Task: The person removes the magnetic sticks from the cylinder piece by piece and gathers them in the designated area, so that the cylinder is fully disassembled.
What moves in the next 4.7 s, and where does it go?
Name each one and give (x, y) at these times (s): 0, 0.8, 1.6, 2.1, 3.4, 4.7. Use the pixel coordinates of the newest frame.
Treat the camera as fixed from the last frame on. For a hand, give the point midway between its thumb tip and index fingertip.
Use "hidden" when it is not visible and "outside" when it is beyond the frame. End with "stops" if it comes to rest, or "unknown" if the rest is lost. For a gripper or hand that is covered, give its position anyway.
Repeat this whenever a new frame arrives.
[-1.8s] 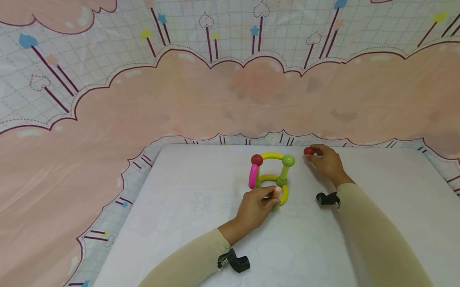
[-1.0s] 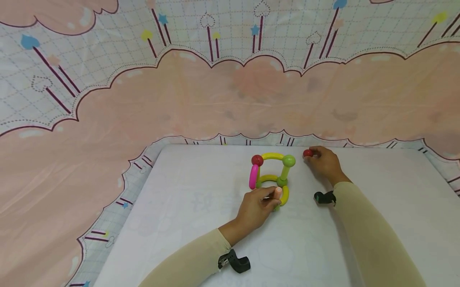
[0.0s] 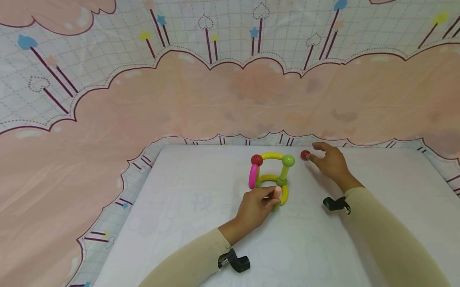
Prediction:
left hand: (275, 196) (274, 196) (274, 196) (274, 195) (269, 206) (270, 207)
right hand: (305, 150) (296, 169) (275, 192) stops

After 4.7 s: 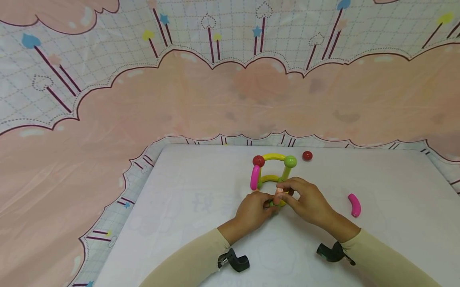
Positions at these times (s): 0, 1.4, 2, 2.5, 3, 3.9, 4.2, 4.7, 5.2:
straight peach magnetic stick: (278, 195) (283, 194) (292, 189) (300, 190) (313, 190) (335, 189) (340, 190) (352, 192) (361, 195)
right hand: (274, 193) (283, 190) (299, 191) (309, 193) (321, 190) (345, 190) (351, 191) (361, 193) (370, 196)

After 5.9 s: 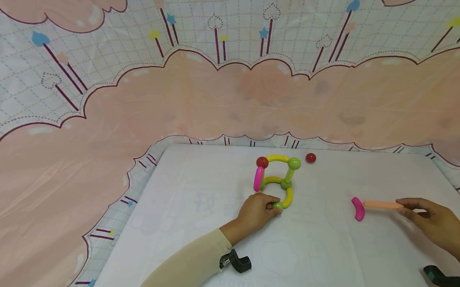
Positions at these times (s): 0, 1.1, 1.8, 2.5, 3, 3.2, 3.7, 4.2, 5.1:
straight peach magnetic stick: (382, 206) (393, 216) stops
curved pink magnetic stick: (258, 179) (258, 179) (258, 179) (258, 179) (258, 179) (258, 179) (258, 179) (258, 179) (265, 186)
left hand: (276, 207) (276, 206) (276, 206) (275, 207) (264, 220) (256, 219) (247, 195) (253, 193) (253, 200)
right hand: (392, 204) (404, 212) (403, 214) (364, 197) (333, 197) (324, 197) (299, 200) (284, 201) (280, 197)

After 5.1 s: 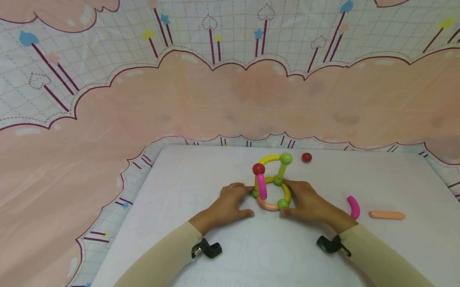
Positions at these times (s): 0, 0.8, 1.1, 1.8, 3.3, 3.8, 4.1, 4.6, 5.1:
curved pink magnetic stick: (262, 187) (276, 193) (279, 194) (280, 194) (278, 199) (277, 199) (278, 200) (280, 201) (296, 200)
curved yellow magnetic stick: (269, 159) (265, 164) stops
left hand: (249, 201) (254, 211) (254, 215) (251, 192) (265, 187) stops
right hand: (276, 197) (279, 195) (278, 195) (283, 191) (272, 200) (270, 201) (269, 202) (271, 203) (286, 201)

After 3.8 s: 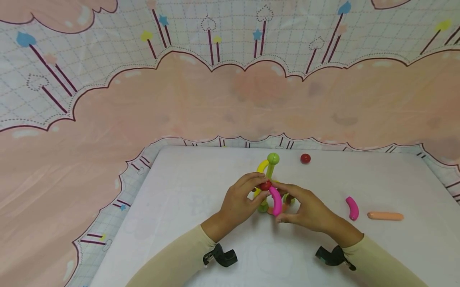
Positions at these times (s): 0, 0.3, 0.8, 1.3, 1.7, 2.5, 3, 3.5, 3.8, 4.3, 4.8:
curved pink magnetic stick: (277, 200) (277, 201) (279, 202) (295, 200) (309, 199) (329, 199) (338, 200) (342, 203) (345, 206) stops
right hand: (269, 202) (268, 203) (271, 204) (285, 202) (300, 201) (320, 200) (328, 201) (333, 205) stops

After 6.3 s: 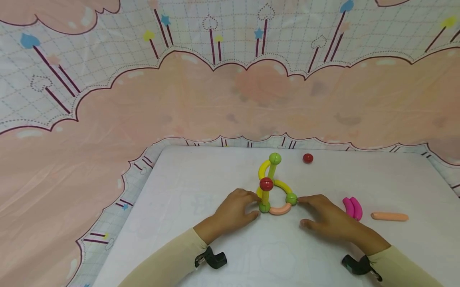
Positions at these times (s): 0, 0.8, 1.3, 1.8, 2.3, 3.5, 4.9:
curved yellow magnetic stick: (262, 167) (262, 167) (262, 169) (262, 169) (260, 169) (256, 171) (238, 176)
left hand: (255, 206) (253, 186) (260, 179) (260, 178) (258, 180) (254, 180) (237, 177)
right hand: (293, 212) (288, 196) (267, 186) (261, 170) (259, 171) (258, 171) (266, 172)

